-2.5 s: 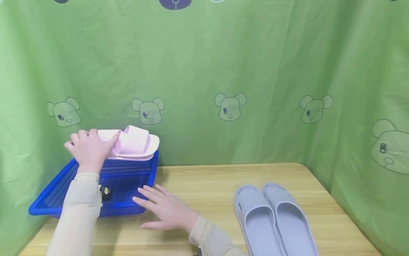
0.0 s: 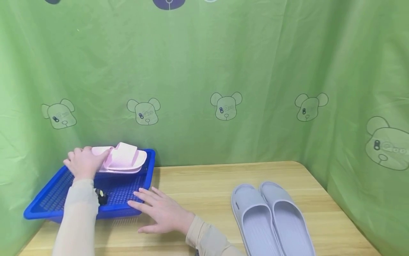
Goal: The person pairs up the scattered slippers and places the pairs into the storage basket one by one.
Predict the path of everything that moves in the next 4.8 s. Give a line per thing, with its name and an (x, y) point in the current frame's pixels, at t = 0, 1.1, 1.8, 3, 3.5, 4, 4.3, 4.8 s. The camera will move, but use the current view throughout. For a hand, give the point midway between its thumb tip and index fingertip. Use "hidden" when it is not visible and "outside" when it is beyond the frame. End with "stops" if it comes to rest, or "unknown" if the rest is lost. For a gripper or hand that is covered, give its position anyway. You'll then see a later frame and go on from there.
pair of nested pink slippers: (115, 160) (117, 166) (118, 171) (118, 177) stops
left hand: (112, 150) (115, 157) (116, 161) (118, 165) (119, 166) (118, 169) (117, 172) (117, 173)

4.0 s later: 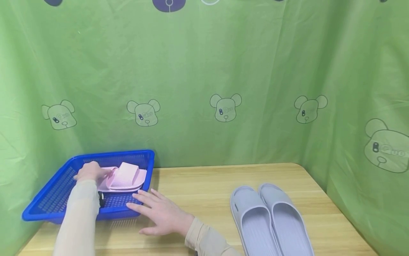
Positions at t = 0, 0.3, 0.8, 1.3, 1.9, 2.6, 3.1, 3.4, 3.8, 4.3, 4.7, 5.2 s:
left hand: (117, 169) (116, 173) (116, 174) (116, 171) (109, 162) (103, 155) (102, 151) (103, 147) (106, 143) (108, 139) (112, 136) (123, 138)

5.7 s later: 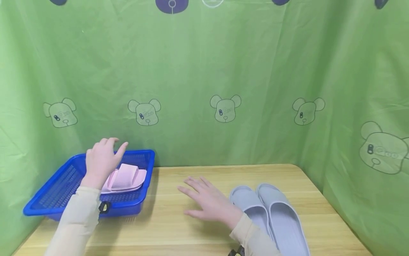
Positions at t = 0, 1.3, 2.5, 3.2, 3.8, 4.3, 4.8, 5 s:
left hand: (134, 142) (158, 156) (186, 167) (199, 175) (214, 185) (226, 187) (238, 188) (243, 189)
right hand: (192, 198) (217, 196) (241, 195) (252, 195) (260, 190) (267, 192) (271, 193) (273, 193)

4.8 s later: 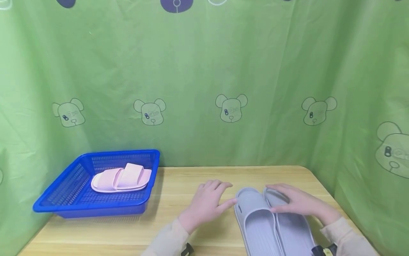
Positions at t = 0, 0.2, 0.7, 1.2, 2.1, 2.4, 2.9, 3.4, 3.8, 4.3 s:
gray slipper: (258, 227) (258, 227) (258, 226) (259, 225) (260, 225) (259, 224) (258, 223) (256, 223) (252, 222) (247, 218)
gray slipper: (291, 225) (292, 226) (291, 225) (290, 223) (290, 222) (289, 222) (288, 221) (286, 220) (283, 219) (280, 215)
left hand: (244, 191) (248, 191) (259, 194) (269, 200) (268, 203) (266, 203) (265, 202) (264, 202) (261, 200) (258, 194)

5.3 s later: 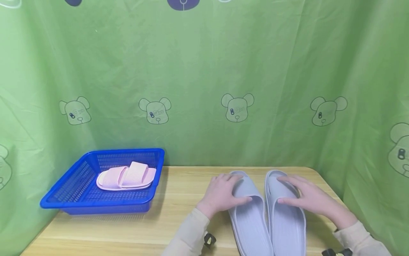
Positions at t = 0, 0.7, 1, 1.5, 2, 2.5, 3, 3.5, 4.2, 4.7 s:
gray slipper: (249, 213) (244, 208) (241, 205) (238, 202) (234, 196) (230, 192) (224, 187) (219, 184) (215, 180) (212, 178)
gray slipper: hidden (285, 210) (284, 209) (283, 206) (282, 202) (281, 200) (281, 197) (281, 195) (282, 191) (278, 190)
left hand: (256, 185) (248, 179) (245, 176) (241, 173) (236, 169) (230, 165) (225, 162) (219, 159) (214, 157) (212, 157)

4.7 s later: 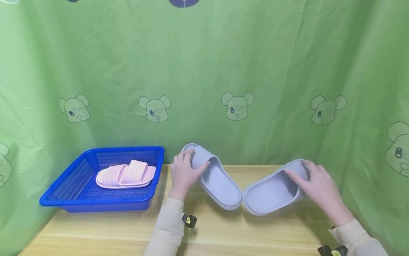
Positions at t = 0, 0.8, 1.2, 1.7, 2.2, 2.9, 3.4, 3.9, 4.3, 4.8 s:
gray slipper: (212, 176) (209, 174) (208, 173) (206, 171) stops
gray slipper: (277, 188) (272, 181) (268, 178) (262, 174) (256, 170) (252, 170) (251, 169) (251, 169) (249, 168) (247, 168)
left hand: (212, 156) (209, 155) (208, 155) (205, 155) (203, 156) stops
right hand: (305, 165) (301, 160) (298, 157) (292, 152) (285, 150) (281, 150) (280, 150) (280, 149) stops

